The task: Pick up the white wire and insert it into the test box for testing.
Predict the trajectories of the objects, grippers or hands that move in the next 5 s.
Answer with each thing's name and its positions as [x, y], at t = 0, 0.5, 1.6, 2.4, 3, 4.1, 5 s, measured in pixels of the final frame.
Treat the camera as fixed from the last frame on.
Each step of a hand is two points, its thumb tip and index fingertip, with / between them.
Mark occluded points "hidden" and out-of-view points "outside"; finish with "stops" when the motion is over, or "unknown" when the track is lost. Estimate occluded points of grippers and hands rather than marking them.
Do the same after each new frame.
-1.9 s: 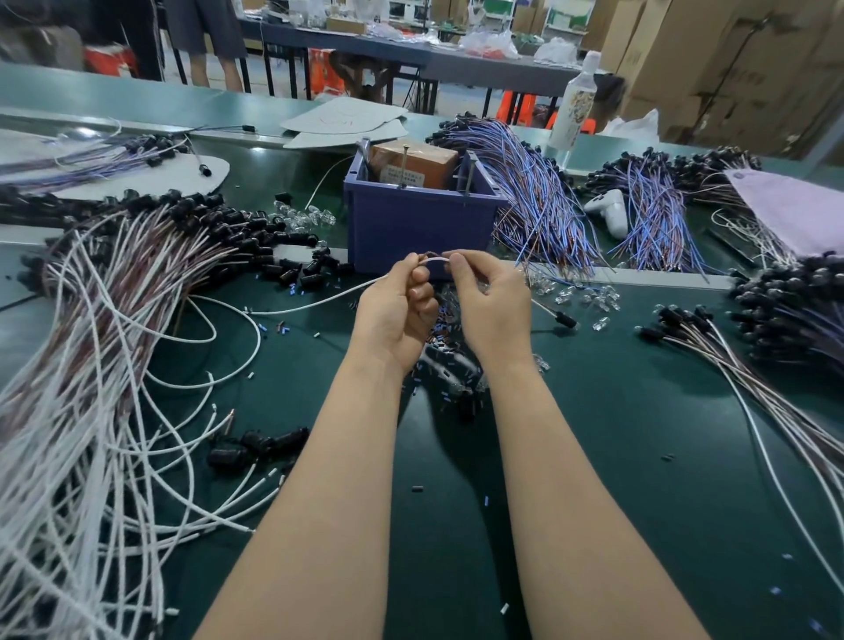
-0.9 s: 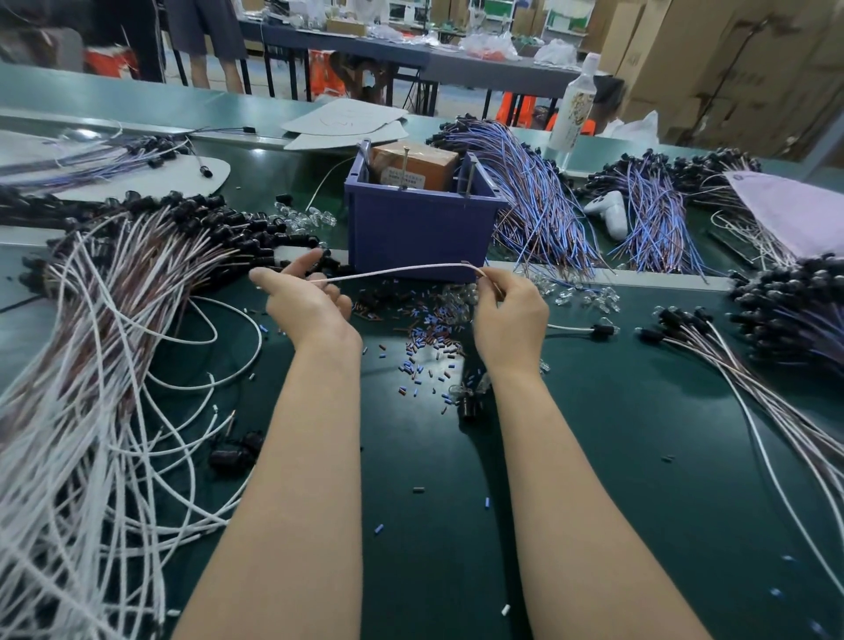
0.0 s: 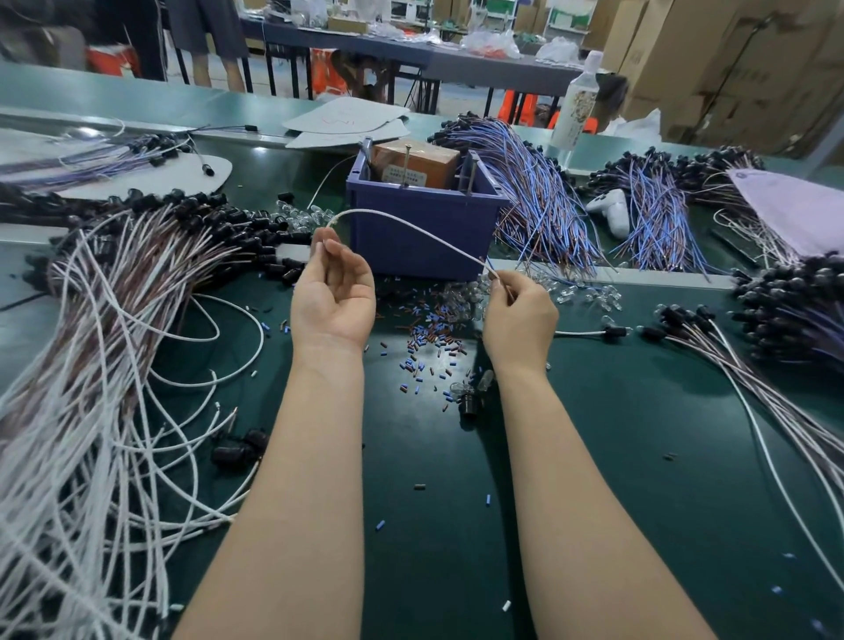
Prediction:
white and brown wire with black bulb socket: [477, 263] [478, 266] [438, 287] [434, 289] [575, 190] [442, 317] [457, 428]
left hand: [330, 239]/[331, 228] [316, 240]/[323, 212] [422, 264]/[423, 280] [409, 263]/[407, 282] [299, 254]/[293, 232] [388, 237]/[391, 236] [452, 267]/[461, 269]
right hand: [499, 279]/[491, 271] [498, 282]/[488, 278] [449, 291]/[439, 282] [448, 291]/[439, 284] [600, 207]/[583, 210] [443, 283]/[439, 291] [443, 234]/[427, 246]

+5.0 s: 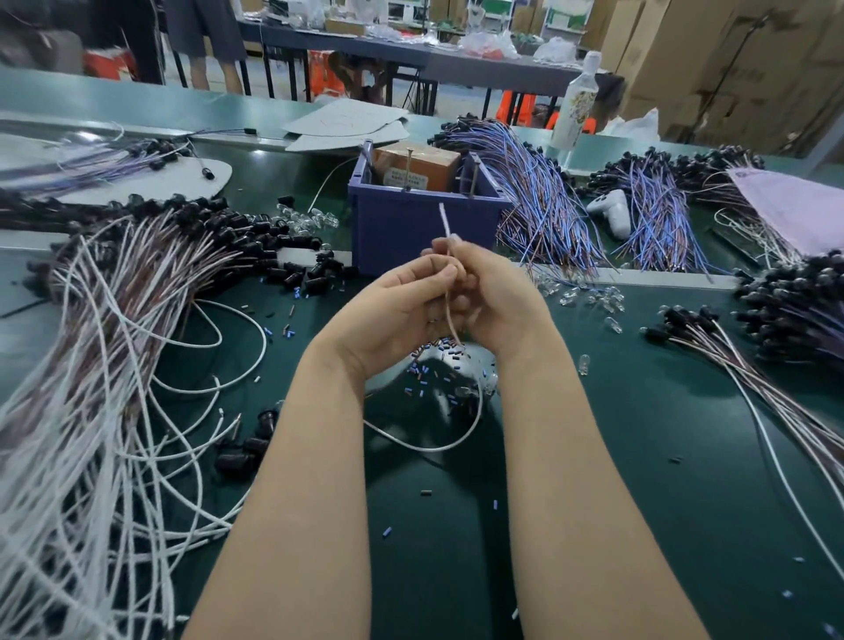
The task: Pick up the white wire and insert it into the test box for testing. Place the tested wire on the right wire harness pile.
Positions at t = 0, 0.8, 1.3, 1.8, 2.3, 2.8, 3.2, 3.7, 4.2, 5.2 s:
white and brown wire with black bulb socket: [462, 433] [440, 404] [435, 399] [435, 396] [439, 386] [484, 381] [485, 374] [570, 171] [813, 301] hidden
left hand: [456, 271]/[465, 273] [383, 218]/[392, 217] [400, 207]/[410, 212] [403, 201]/[409, 204] [457, 252]/[465, 260] [301, 239]/[309, 230] [349, 267]/[360, 316] [421, 53]/[445, 58] [770, 249]/[785, 257] [406, 194]/[418, 179]
right hand: [446, 238]/[430, 250] [462, 243]/[456, 240] [452, 249]/[446, 244] [450, 242]/[443, 237] [504, 245]/[506, 235] [346, 341]/[370, 325] [383, 283]/[389, 280] [594, 176]/[571, 190] [831, 303]/[830, 346] [418, 278]/[413, 279]

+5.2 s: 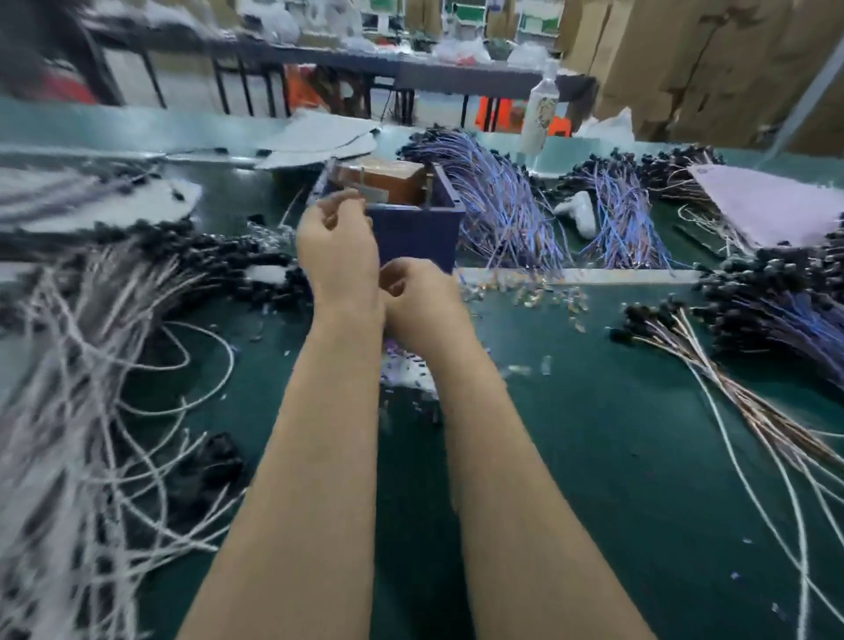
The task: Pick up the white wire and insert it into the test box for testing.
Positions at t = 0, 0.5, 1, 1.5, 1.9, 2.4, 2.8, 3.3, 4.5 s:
white and brown wire with black bulb socket: hidden hidden hidden [442, 256] [437, 286] [418, 271] [427, 267] [446, 275] [480, 277]

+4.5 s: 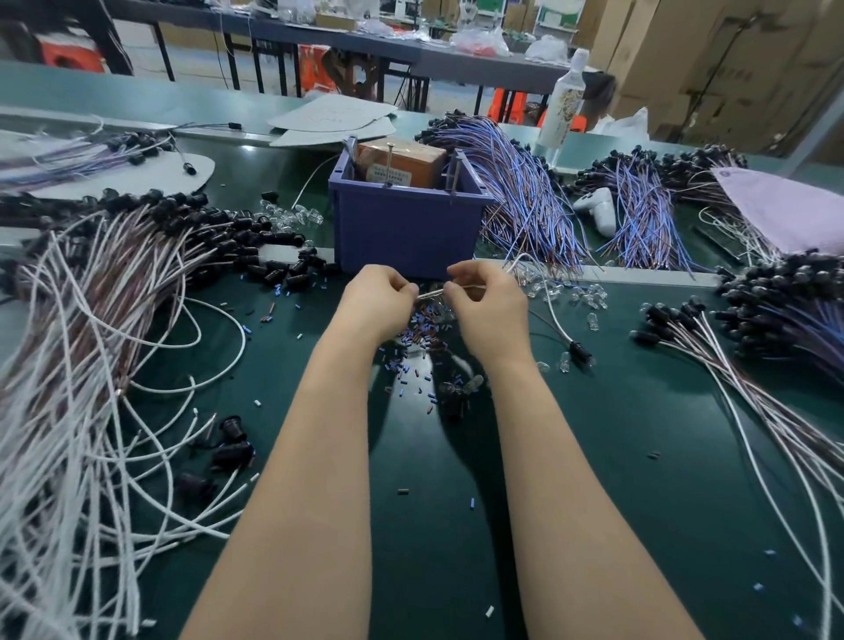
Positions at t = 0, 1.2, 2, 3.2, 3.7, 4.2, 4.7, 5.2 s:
white and brown wire with black bulb socket: [508, 268] [506, 263] [520, 263] [513, 260] [524, 257] [514, 304] [452, 359] [444, 355]
left hand: [411, 282]/[413, 300] [429, 291]/[426, 319] [399, 285]/[409, 295] [433, 298]/[430, 311] [436, 275]/[441, 275] [392, 232]/[408, 233] [415, 249]/[423, 252] [397, 244]/[407, 247]
right hand: [452, 282]/[448, 271] [446, 292]/[437, 294] [454, 289]/[449, 281] [437, 298]/[431, 298] [454, 269]/[455, 262] [432, 277]/[425, 278] [447, 262]/[438, 263] [460, 254]/[463, 226]

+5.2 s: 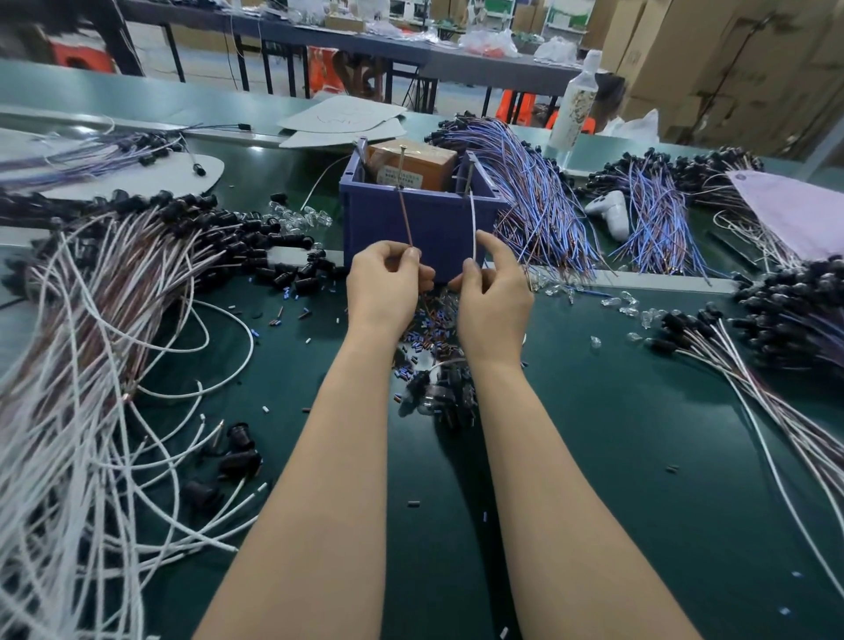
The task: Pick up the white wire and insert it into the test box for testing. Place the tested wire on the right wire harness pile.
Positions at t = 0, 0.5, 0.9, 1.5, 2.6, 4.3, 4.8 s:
white and brown wire with black bulb socket: [455, 362] [455, 369] [454, 370] [483, 391] [680, 184] hidden hidden
left hand: [408, 248]/[418, 250] [408, 249]/[418, 252] [410, 244]/[419, 247] [440, 269]/[450, 278] [638, 83]/[663, 98] unknown
right hand: [472, 259]/[476, 230] [459, 258]/[462, 229] [460, 260]/[461, 229] [532, 259]/[551, 234] [680, 192]/[667, 152] unknown

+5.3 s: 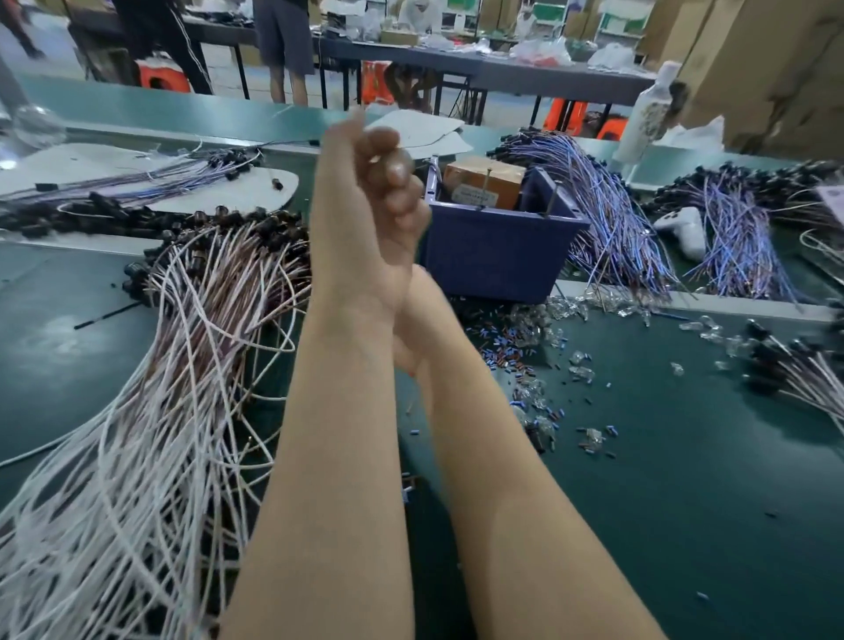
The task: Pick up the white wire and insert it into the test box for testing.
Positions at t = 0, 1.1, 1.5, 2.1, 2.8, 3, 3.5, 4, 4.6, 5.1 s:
white and brown wire with black bulb socket: [301, 297] [495, 298] [519, 306] [527, 324] [591, 301] [615, 293] [631, 291] [636, 290] [550, 347] [526, 344]
left hand: [374, 122]/[403, 147] [526, 296]/[548, 319] [468, 280]/[496, 294] [415, 285]/[453, 284] [475, 278]/[468, 261] [591, 353]/[587, 340] [592, 384]/[586, 372] [588, 372]/[583, 361] [537, 280]/[540, 280] [527, 288]/[533, 293]
right hand: [358, 276]/[356, 271] [553, 298]/[549, 332] [572, 299]/[580, 344] [546, 320]/[535, 332] [600, 307]/[588, 303] [616, 304]/[595, 300] [626, 299]/[610, 297] [633, 298]/[616, 296] [590, 297]/[588, 288] [574, 301]/[569, 296]

